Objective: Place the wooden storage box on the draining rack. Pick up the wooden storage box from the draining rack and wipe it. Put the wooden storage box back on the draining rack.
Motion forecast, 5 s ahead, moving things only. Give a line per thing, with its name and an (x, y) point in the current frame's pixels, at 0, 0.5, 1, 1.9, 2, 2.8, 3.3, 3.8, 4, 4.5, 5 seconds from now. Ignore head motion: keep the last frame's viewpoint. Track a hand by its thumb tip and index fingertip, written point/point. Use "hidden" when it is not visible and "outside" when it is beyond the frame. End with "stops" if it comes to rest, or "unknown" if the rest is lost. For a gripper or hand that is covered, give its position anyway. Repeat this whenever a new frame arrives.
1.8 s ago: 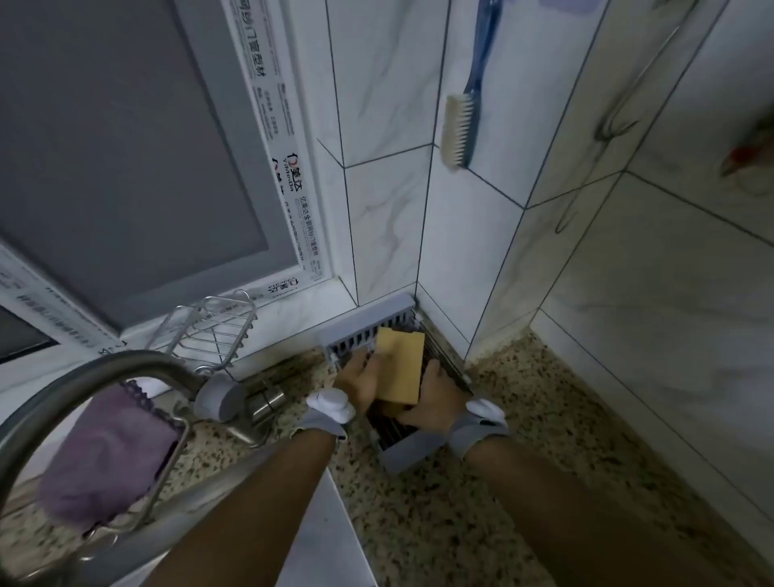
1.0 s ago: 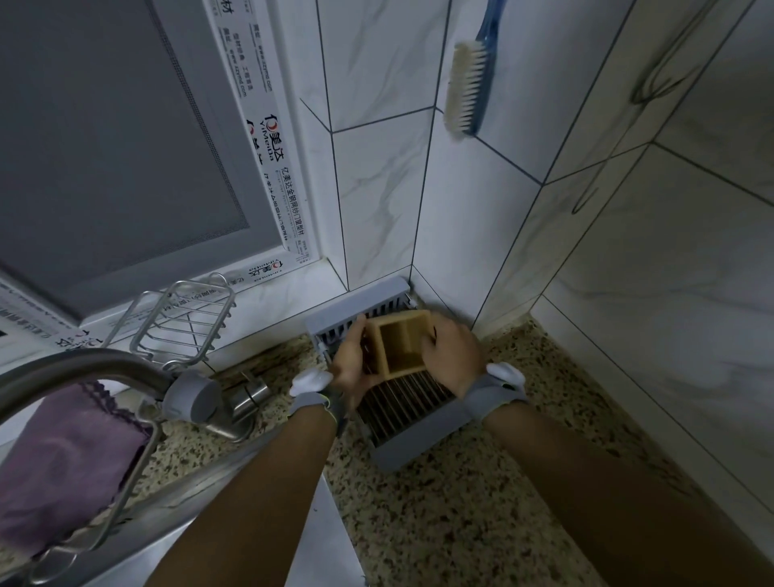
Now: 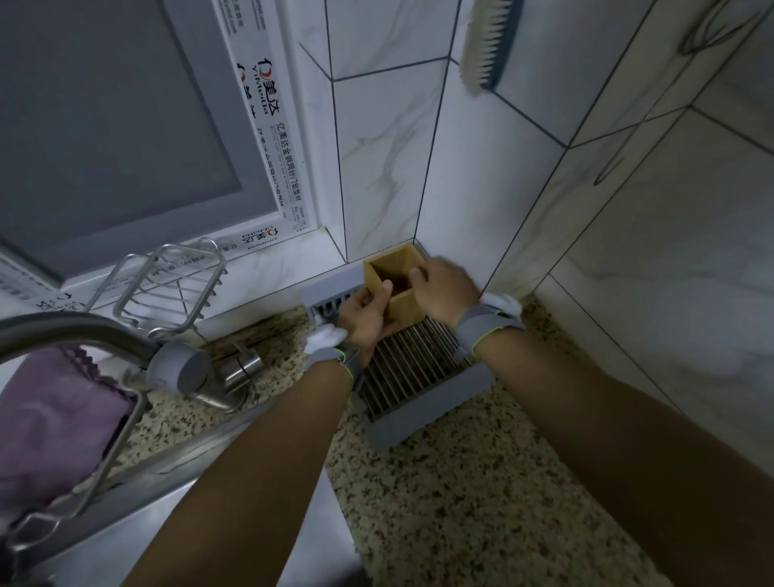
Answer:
square wooden storage box: hidden hidden hidden outside outside outside outside (294, 585) (324, 521) (352, 350) (357, 289)
left hand: (388, 282)/(385, 286) (369, 297)/(352, 296) (330, 509)/(339, 478) outside outside outside outside outside/(281, 580) (278, 540)/(300, 521) (313, 342)/(326, 353) (321, 284)/(339, 296)
right hand: (416, 267)/(427, 279) (433, 303)/(422, 315) (389, 436)/(388, 425) outside outside outside outside outside outside (312, 416)/(344, 420) (328, 327)/(344, 340)

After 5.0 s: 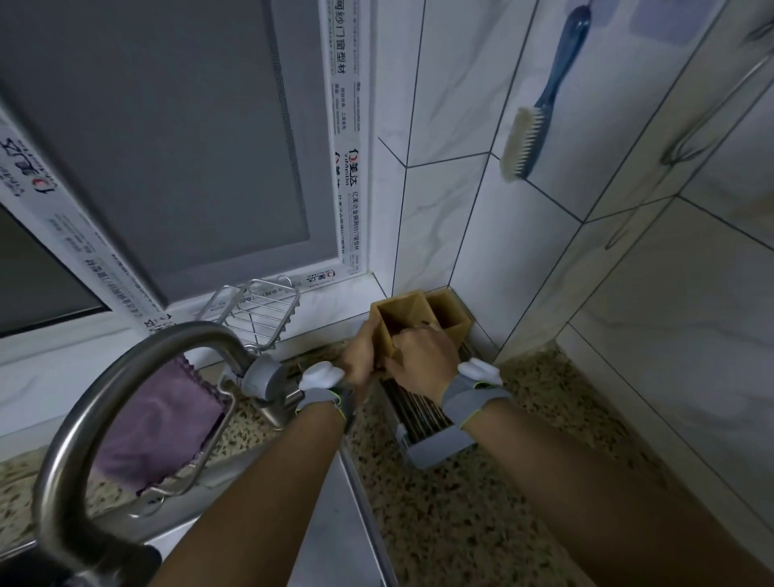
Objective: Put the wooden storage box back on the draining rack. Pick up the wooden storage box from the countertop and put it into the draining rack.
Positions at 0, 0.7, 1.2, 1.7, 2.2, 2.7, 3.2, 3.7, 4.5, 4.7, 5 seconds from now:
square wooden storage box: (403, 326) (396, 333) stops
left hand: (378, 318)/(389, 330) (373, 324)/(376, 342) (377, 332)/(380, 332) (431, 404)/(437, 398) (571, 541)/(581, 549) outside outside outside outside outside outside
right hand: (383, 354)/(397, 365) (377, 362)/(387, 360) (427, 384)/(433, 358) (533, 468)/(534, 431) outside outside outside unknown

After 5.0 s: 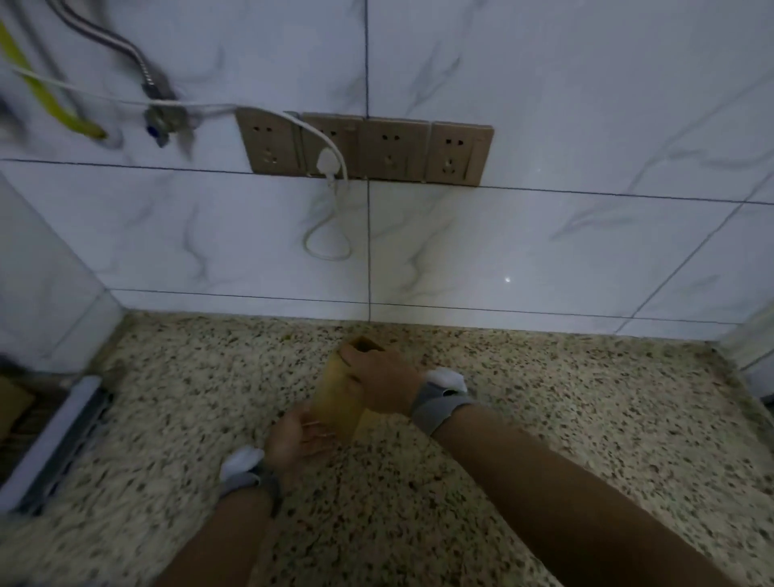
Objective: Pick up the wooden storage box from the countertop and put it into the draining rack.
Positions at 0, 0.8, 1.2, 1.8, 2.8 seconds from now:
square wooden storage box: (346, 390) (103, 449) outside outside outside
left hand: (311, 402)/(323, 420) (63, 475)/(105, 470) outside outside outside
right hand: (346, 372)/(343, 352) (73, 441)/(104, 434) outside outside outside

